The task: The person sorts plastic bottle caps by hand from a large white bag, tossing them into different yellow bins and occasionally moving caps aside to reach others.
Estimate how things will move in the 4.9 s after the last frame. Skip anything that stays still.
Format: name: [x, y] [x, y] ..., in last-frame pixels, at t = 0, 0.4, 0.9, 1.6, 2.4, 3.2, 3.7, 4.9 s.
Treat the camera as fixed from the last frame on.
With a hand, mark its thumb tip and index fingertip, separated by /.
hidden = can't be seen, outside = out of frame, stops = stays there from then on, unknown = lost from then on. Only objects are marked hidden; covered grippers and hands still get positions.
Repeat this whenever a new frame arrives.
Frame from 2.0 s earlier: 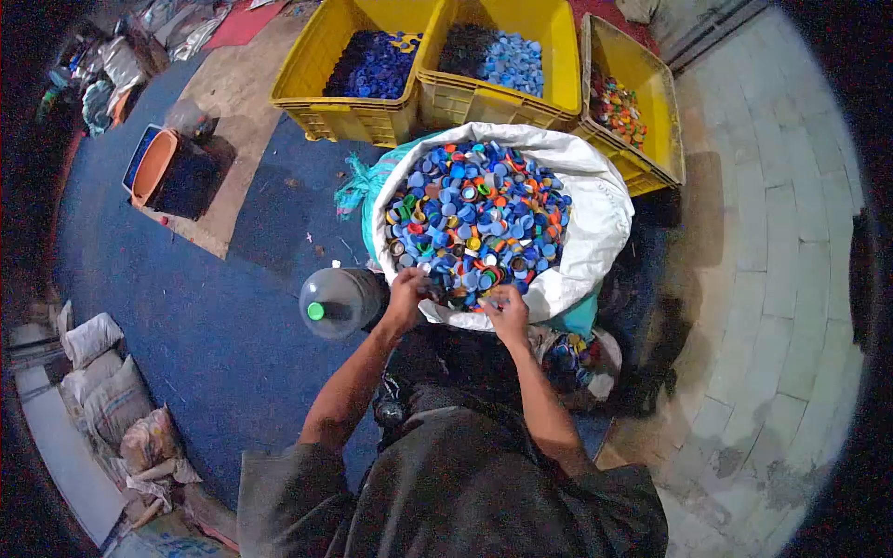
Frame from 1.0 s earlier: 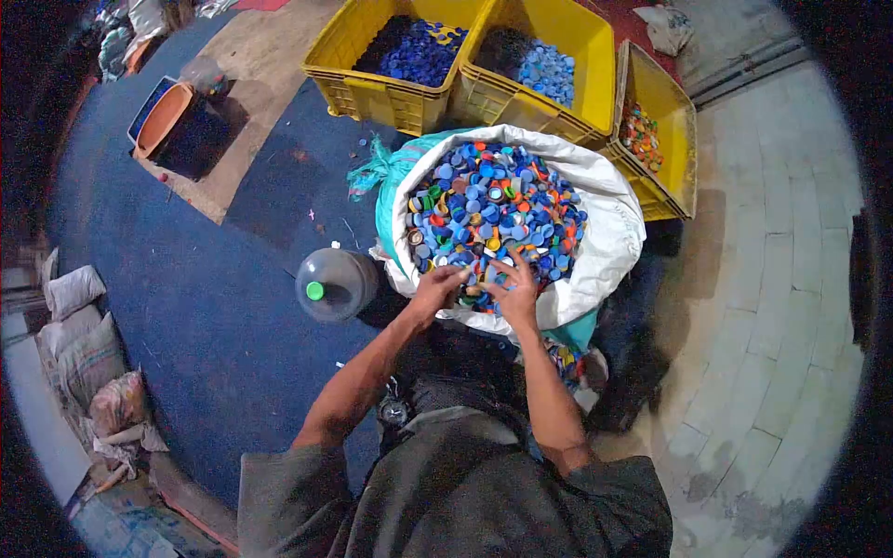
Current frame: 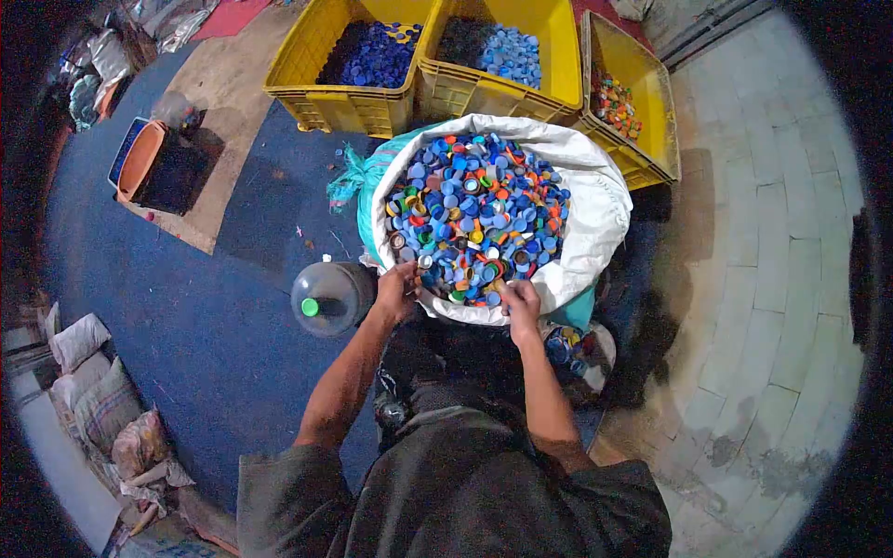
light blue bottle caps: hidden hidden [489, 280] [529, 276] hidden hidden hidden hidden
blue-grey bottle caps: [410, 287] [412, 293] [458, 287] [487, 249] hidden hidden hidden hidden
left hand: [409, 261]/[417, 267] [414, 268]/[423, 272] [469, 261]/[475, 268] [488, 217]/[498, 230] [395, 252]/[402, 255] [401, 302]/[401, 303] [423, 293]/[416, 287] [470, 256]/[461, 244]
right hand: [503, 287]/[508, 285] [488, 287]/[492, 262] [475, 286]/[487, 262] [541, 263]/[535, 264] [515, 284]/[524, 277] [474, 269]/[472, 244] [477, 267]/[477, 241] [515, 302]/[511, 288]

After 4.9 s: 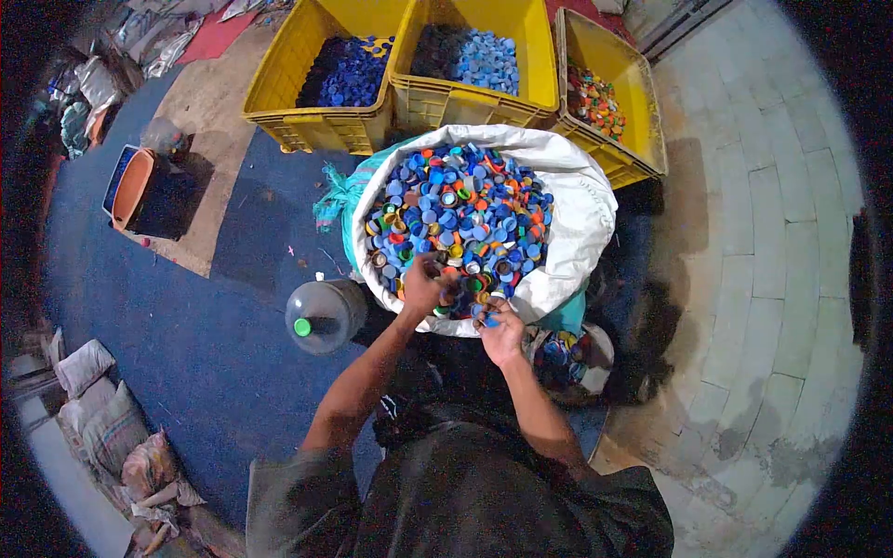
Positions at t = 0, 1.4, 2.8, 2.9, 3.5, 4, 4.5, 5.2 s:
light blue bottle caps: [491, 319] [474, 274] [483, 304] [489, 285] hidden hidden hidden hidden
dark grey bottle caps: [435, 271] [389, 287] [427, 284] [436, 260] hidden hidden hidden hidden
left hand: [449, 271]/[440, 259] [394, 285]/[389, 278] [431, 263]/[441, 265] [437, 237]/[442, 242] [386, 158]/[410, 163] [354, 301]/[358, 306] [347, 312]/[350, 314] [387, 263]/[368, 244]
right hand: [496, 315]/[491, 301] [469, 267]/[472, 250] [492, 297]/[482, 284] [498, 274]/[489, 267] [537, 216]/[532, 208] [423, 286]/[431, 276] [381, 263]/[402, 249] [460, 278]/[452, 274]

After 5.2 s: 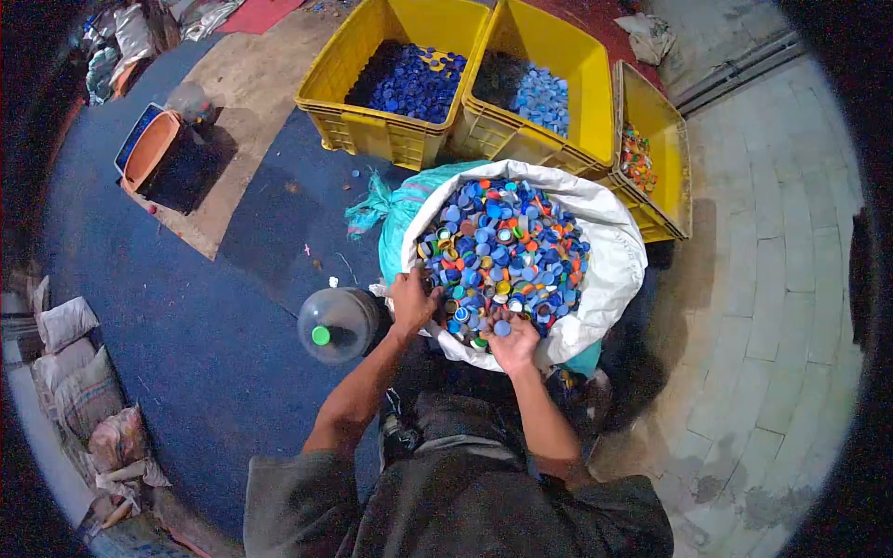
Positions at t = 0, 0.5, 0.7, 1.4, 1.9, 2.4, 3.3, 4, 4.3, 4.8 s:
light blue bottle caps: [502, 328] [504, 339] [505, 333] [498, 273] [502, 276] [519, 314] [516, 321] [528, 278] hidden hidden
blue-grey bottle caps: hidden hidden hidden [397, 321] [418, 296] [471, 259] [468, 253] [492, 245] hidden hidden
left hand: [440, 291]/[423, 268] [444, 287]/[433, 259] [443, 286]/[435, 260] [396, 301]/[402, 305] [436, 293]/[428, 287] [473, 269]/[476, 249] [481, 261]/[474, 241] [492, 223]/[497, 231] [559, 59]/[581, 92] [426, 285]/[430, 291]
right hand: [517, 319]/[509, 313] [516, 335]/[508, 327] [515, 324]/[510, 320] [487, 273]/[506, 266] [488, 277]/[504, 264] [533, 308]/[524, 297] [529, 318]/[522, 306] [545, 268]/[538, 263] [650, 170]/[640, 154] [531, 325]/[540, 317]

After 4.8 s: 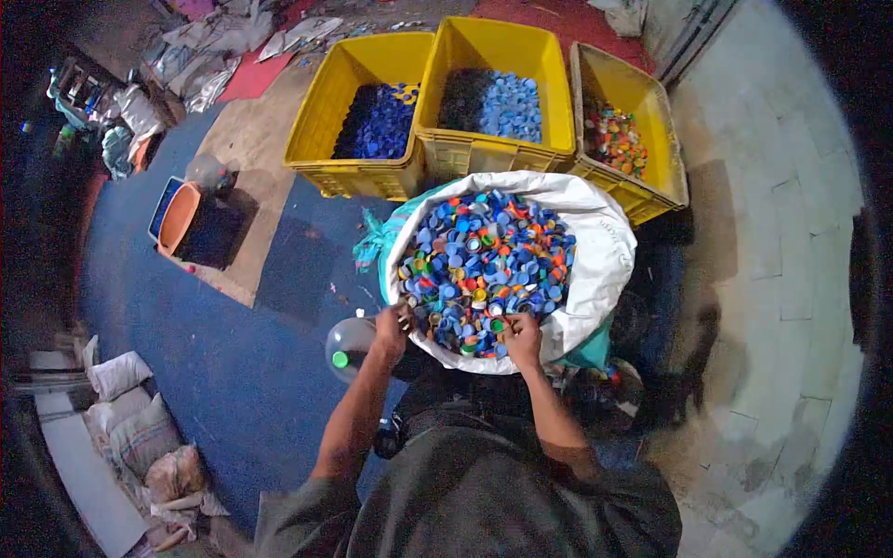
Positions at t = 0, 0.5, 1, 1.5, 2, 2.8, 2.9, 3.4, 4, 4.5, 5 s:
dark blue bottle caps: hidden hidden hidden [501, 344] [494, 341] [434, 278] [433, 279] [461, 279] [503, 335] [507, 330] [471, 329]
dark blue bottle caps: hidden hidden hidden [416, 299] [406, 318] [390, 351] [393, 356] hidden hidden [442, 300] [422, 320]
left hand: [402, 302]/[405, 307] [397, 360]/[400, 365] [402, 344]/[401, 342] [429, 295]/[408, 293] [433, 290]/[410, 287] [385, 337]/[395, 337] [388, 343]/[397, 343] [423, 326]/[422, 324] [452, 294]/[437, 291] [450, 292]/[452, 285] [420, 304]/[430, 300]
right hand: [504, 325]/[512, 316] [464, 315]/[454, 292] [463, 313]/[459, 286] [504, 329]/[501, 336] [494, 325]/[493, 331] [431, 288]/[438, 264] [430, 287]/[437, 264] [451, 283]/[458, 270] [504, 328]/[501, 323] [510, 320]/[501, 313] [478, 320]/[465, 312]

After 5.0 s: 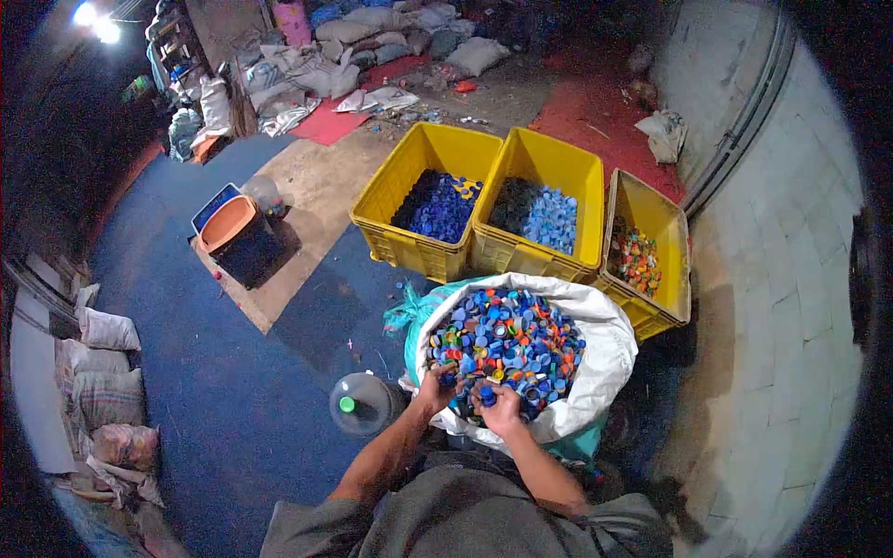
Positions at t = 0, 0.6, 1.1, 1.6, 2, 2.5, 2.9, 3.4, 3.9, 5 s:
dark blue bottle caps: [487, 395] [474, 321] hidden hidden hidden hidden hidden hidden hidden hidden
dark blue bottle caps: [446, 379] [441, 310] hidden hidden hidden hidden hidden hidden hidden hidden
left hand: [449, 365]/[457, 364] [437, 286]/[444, 293] [402, 278]/[417, 283] [415, 390]/[418, 391] [417, 415]/[418, 414] [404, 417]/[405, 416] [416, 400]/[415, 398] [455, 373]/[452, 364] [461, 381]/[459, 366] [445, 372]/[453, 375]
right hand: [496, 388]/[485, 381] [489, 314]/[488, 316] [518, 303]/[508, 302] [500, 400]/[501, 397] [478, 384]/[480, 376] [469, 370]/[471, 351] [469, 371]/[473, 353] [460, 382]/[474, 352] [465, 389]/[482, 361] [467, 386]/[474, 371]

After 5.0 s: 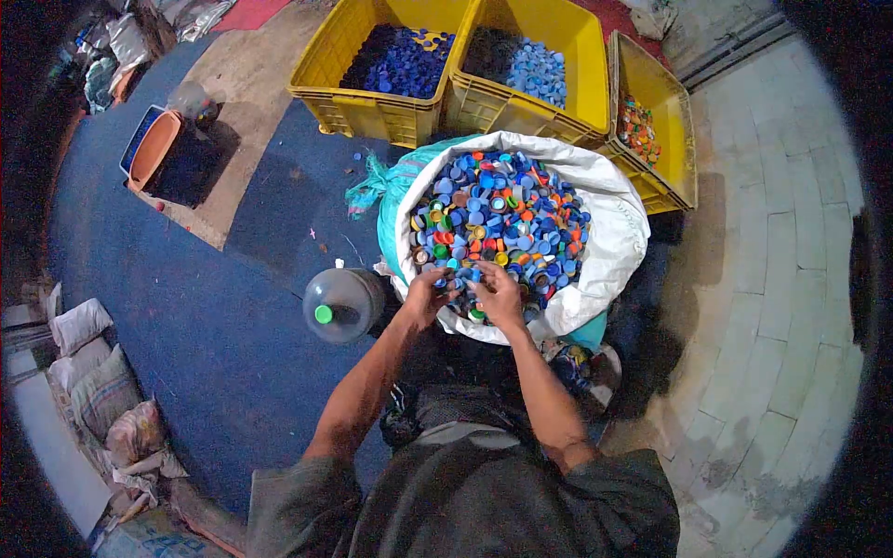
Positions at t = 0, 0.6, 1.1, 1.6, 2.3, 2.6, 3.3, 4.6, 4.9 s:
blue-grey bottle caps: [442, 283] hidden hidden hidden hidden [420, 288] [409, 299] [581, 130] hidden
light blue bottle caps: hidden hidden hidden [494, 276] [510, 310] [496, 298] [464, 272] [620, 163] hidden
left hand: [440, 267]/[450, 269] [405, 291]/[412, 299] [389, 309]/[388, 315] [425, 284]/[411, 277] [439, 278]/[421, 252] [415, 263]/[431, 261] [398, 282]/[416, 277] [563, 90]/[579, 104] [519, 73]/[539, 93]
right hand: [472, 285]/[478, 264] [471, 266]/[480, 253] [451, 254]/[466, 234] [487, 260]/[483, 258] [524, 300]/[515, 296] [481, 284]/[484, 285] [456, 275]/[472, 272] [638, 173]/[630, 165] [650, 166]/[640, 158]

